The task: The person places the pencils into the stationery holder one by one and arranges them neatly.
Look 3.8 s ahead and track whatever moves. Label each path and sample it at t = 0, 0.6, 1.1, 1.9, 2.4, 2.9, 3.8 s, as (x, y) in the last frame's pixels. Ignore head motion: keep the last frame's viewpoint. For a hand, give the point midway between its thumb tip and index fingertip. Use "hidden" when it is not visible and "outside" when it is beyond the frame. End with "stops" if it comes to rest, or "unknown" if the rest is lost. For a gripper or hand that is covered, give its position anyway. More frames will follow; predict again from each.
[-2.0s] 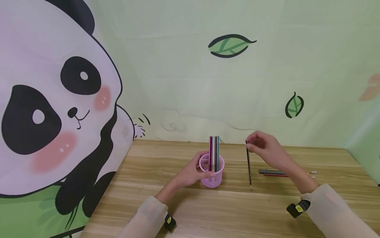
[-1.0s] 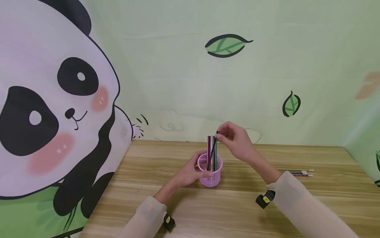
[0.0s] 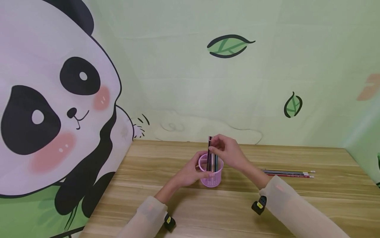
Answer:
red pencil: (289, 176) (289, 176) (289, 176) (284, 177) (264, 179) (284, 184) (236, 144)
right hand: (207, 145) (221, 150) (246, 159) (257, 174) (257, 176) (255, 168) (232, 126)

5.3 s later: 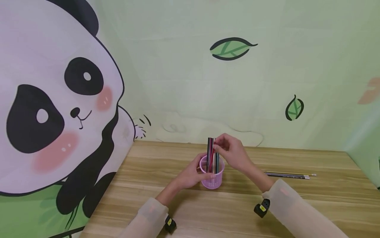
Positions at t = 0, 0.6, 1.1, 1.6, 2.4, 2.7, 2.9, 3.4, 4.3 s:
black striped pencil: (284, 176) (284, 176) (284, 176) (284, 176) (282, 176) (283, 176) (284, 177) (284, 183) (263, 180)
right hand: (210, 143) (212, 154) (234, 157) (251, 167) (257, 172) (256, 171) (256, 171) (255, 176) (255, 177)

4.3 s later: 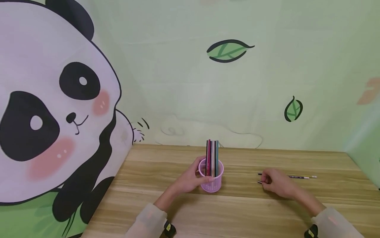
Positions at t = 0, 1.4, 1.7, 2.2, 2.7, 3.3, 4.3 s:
black striped pencil: (262, 183) (231, 148) (221, 151) (215, 161) stops
right hand: (255, 179) (231, 130) (222, 132) (213, 145) (211, 149) (228, 155) (254, 169)

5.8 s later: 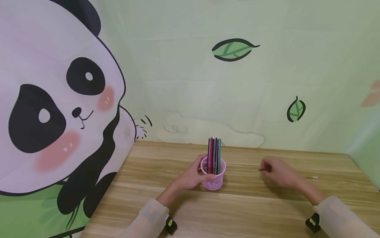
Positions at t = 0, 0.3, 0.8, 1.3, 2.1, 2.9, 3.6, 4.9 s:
dark blue patterned pencil: (282, 179) (275, 176) (253, 165) (242, 142) (218, 160) (215, 159) stops
yellow pencil: (309, 177) (309, 177) (309, 177) (309, 177) (309, 177) (309, 177) (309, 177) (292, 177)
right hand: (254, 167) (251, 157) (244, 144) (242, 125) (216, 142) (215, 149) (247, 155) (264, 171)

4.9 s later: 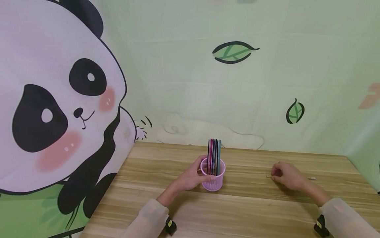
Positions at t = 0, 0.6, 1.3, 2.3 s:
yellow pencil: (291, 177) (271, 174) (259, 161) (221, 155)
right hand: (263, 172) (261, 169) (248, 142) (221, 137)

